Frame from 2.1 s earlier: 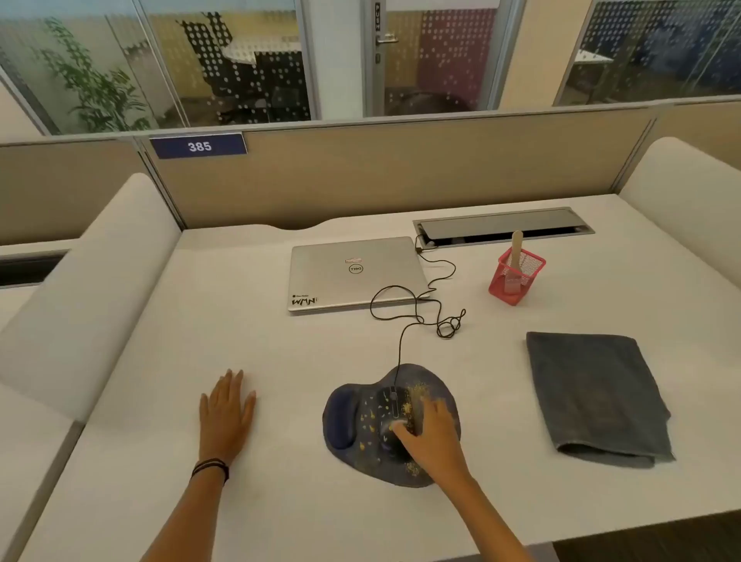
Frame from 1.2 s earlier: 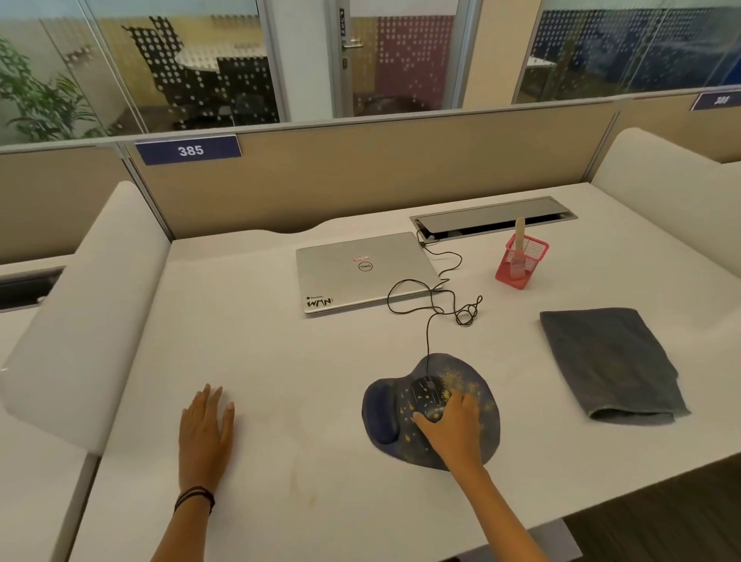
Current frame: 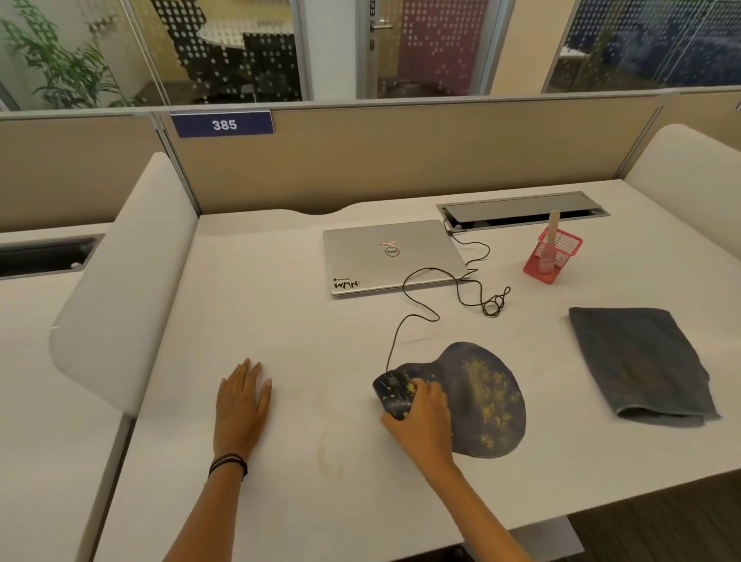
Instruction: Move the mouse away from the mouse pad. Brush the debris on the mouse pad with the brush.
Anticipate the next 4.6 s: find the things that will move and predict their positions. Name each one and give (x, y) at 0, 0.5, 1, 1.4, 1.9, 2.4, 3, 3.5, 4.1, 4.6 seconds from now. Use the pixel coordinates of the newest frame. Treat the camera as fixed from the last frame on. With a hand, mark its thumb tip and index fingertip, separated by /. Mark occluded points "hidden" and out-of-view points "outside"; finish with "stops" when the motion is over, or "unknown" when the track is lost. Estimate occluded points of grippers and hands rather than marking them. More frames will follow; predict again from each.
black wired mouse: (398, 397) (346, 418) (341, 428) (340, 432) stops
small wooden-handled brush: (550, 243) (550, 243) (550, 243) (550, 243) (550, 243) (550, 243) (550, 243) (550, 243) (557, 243) (592, 223)
left hand: (265, 385)/(256, 365) (267, 386)/(256, 364) (265, 388)/(255, 368) (265, 387)/(254, 368) (260, 389)/(253, 370) (354, 335)/(355, 323) (439, 319)/(424, 301) (440, 321)/(424, 305) (448, 324)/(428, 305) (462, 353)/(448, 329)
right hand: (383, 408)/(413, 379) (331, 434)/(357, 396) (325, 441)/(352, 397) (330, 435)/(360, 388) (424, 403)/(411, 394) (527, 352)/(514, 348) (589, 270)/(579, 266) (553, 218)/(562, 209) (563, 224)/(562, 236) (608, 210)/(609, 210)

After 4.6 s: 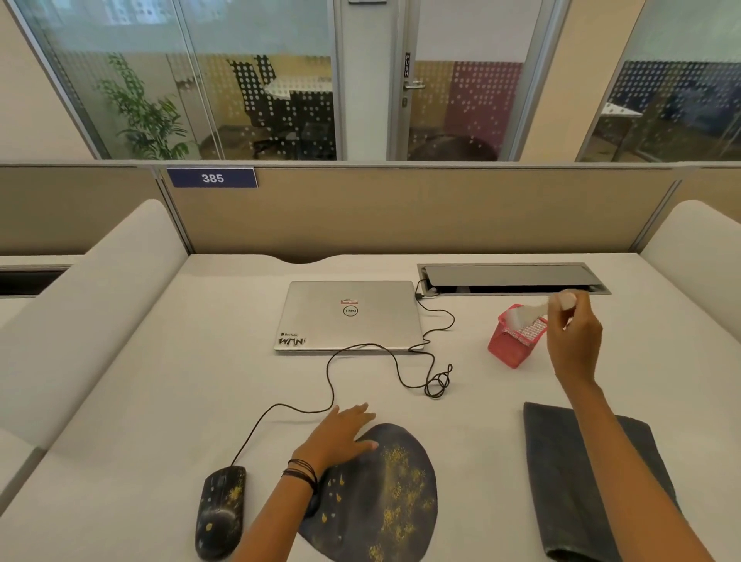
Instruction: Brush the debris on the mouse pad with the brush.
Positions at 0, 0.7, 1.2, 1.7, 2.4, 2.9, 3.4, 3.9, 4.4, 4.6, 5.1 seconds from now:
small wooden-handled brush: (540, 312) (429, 428) (408, 420) (421, 427) (411, 417) (419, 441) (421, 456) (426, 461) (423, 450) (434, 468) (436, 461)
left hand: (377, 439)/(376, 406) (370, 480)/(374, 422) (368, 480)/(374, 423) (368, 480)/(374, 423) (369, 477)/(374, 420) stops
right hand: (552, 300)/(557, 300) (420, 407)/(426, 422) (399, 406)/(410, 422) (407, 406)/(423, 426) (404, 415)/(410, 422) (410, 440)/(413, 440) (410, 454)/(420, 459) (417, 456)/(423, 457) (416, 450)/(421, 454) (425, 458)/(434, 468) (431, 452)/(433, 460)

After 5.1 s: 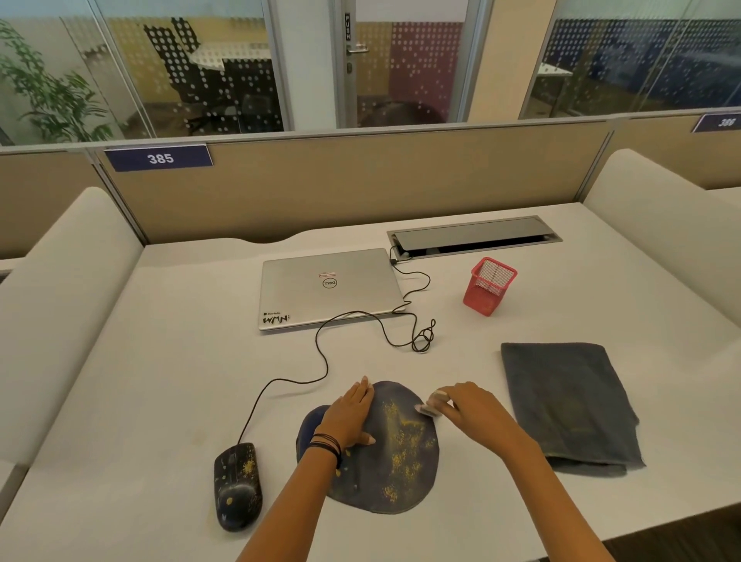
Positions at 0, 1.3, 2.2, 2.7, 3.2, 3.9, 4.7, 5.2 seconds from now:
small wooden-handled brush: (433, 404) (424, 402) (411, 393) (406, 390) (402, 387) (406, 407) (398, 385) (406, 417)
right hand: (430, 396)/(431, 403) (421, 390)/(426, 402) (409, 387)/(410, 393) (401, 386)/(399, 392) (398, 386)/(392, 388) (406, 406)/(396, 410) (404, 387)/(390, 382) (407, 411)/(394, 416)

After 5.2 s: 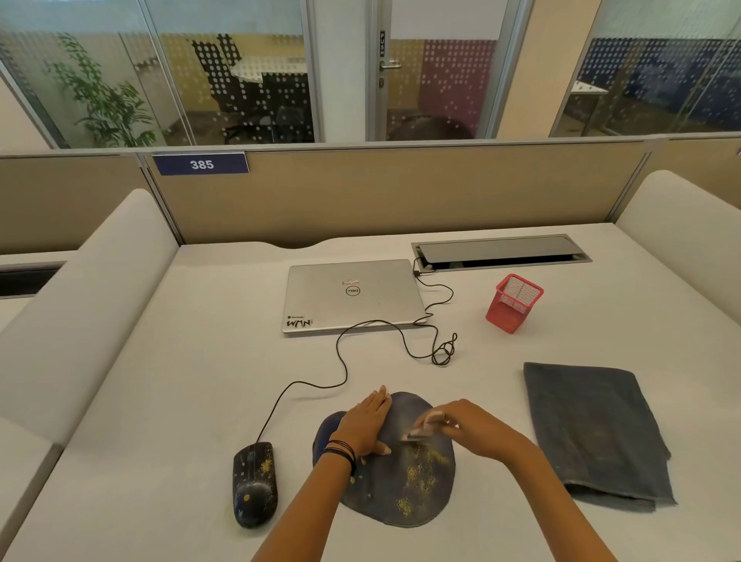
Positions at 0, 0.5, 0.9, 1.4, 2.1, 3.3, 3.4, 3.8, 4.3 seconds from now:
small wooden-handled brush: (424, 430) (416, 423) (429, 404) (424, 390) (428, 422) (417, 445) (418, 456) (433, 423) (444, 426)
right hand: (426, 424)/(412, 428) (421, 420)/(408, 420) (430, 405)/(415, 403) (425, 391)/(413, 388) (433, 421)/(418, 415) (417, 446)/(407, 442) (417, 454)/(407, 454) (434, 422)/(424, 421) (444, 422)/(433, 427)

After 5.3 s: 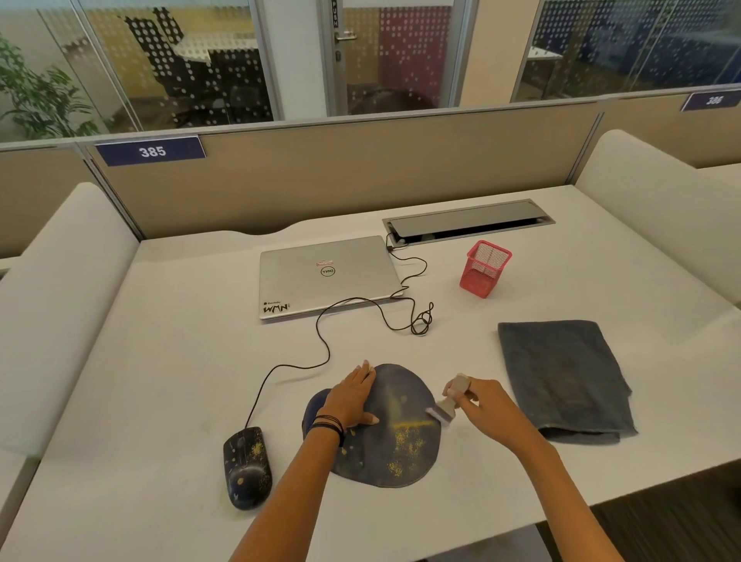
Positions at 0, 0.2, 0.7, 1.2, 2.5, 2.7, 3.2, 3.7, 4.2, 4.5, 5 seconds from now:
small wooden-handled brush: (448, 402) (448, 396) (454, 409) (449, 403) (453, 419) (440, 399) (437, 408) (446, 437) (437, 423) (434, 424) (427, 417)
right hand: (451, 389)/(441, 395) (453, 385)/(445, 387) (457, 393)/(452, 398) (452, 388)/(445, 391) (450, 397)/(453, 410) (444, 387)/(437, 391) (436, 391)/(432, 400) (441, 411)/(440, 425) (435, 405)/(431, 416) (432, 406)/(426, 416) (427, 409)/(418, 415)

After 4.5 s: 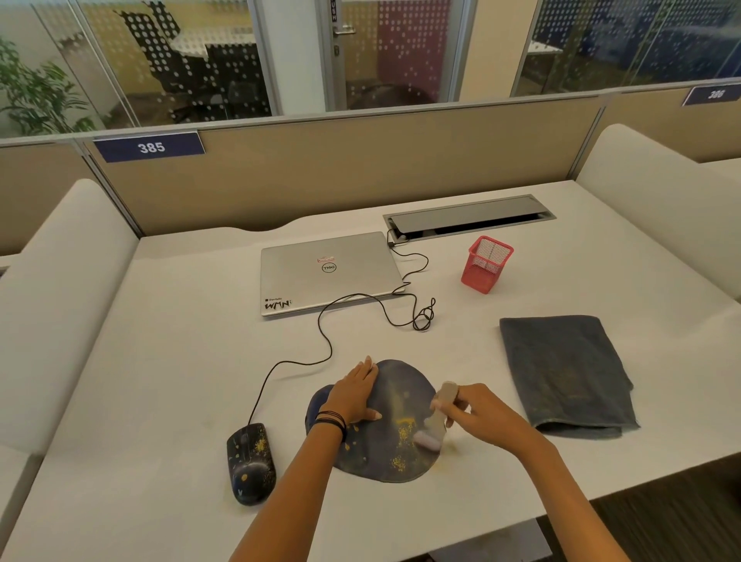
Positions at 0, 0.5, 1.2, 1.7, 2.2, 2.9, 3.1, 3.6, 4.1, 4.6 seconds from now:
small wooden-handled brush: (438, 419) (430, 413) (422, 399) (423, 410) (423, 397) (417, 412) (420, 430) (422, 417) (440, 421) (455, 435)
right hand: (435, 401)/(429, 411) (430, 404)/(421, 410) (428, 399)/(415, 395) (430, 401)/(435, 410) (423, 396)/(420, 397) (412, 406)/(409, 408) (414, 421)/(417, 437) (413, 410)/(412, 422) (433, 406)/(441, 427) (445, 414)/(450, 436)

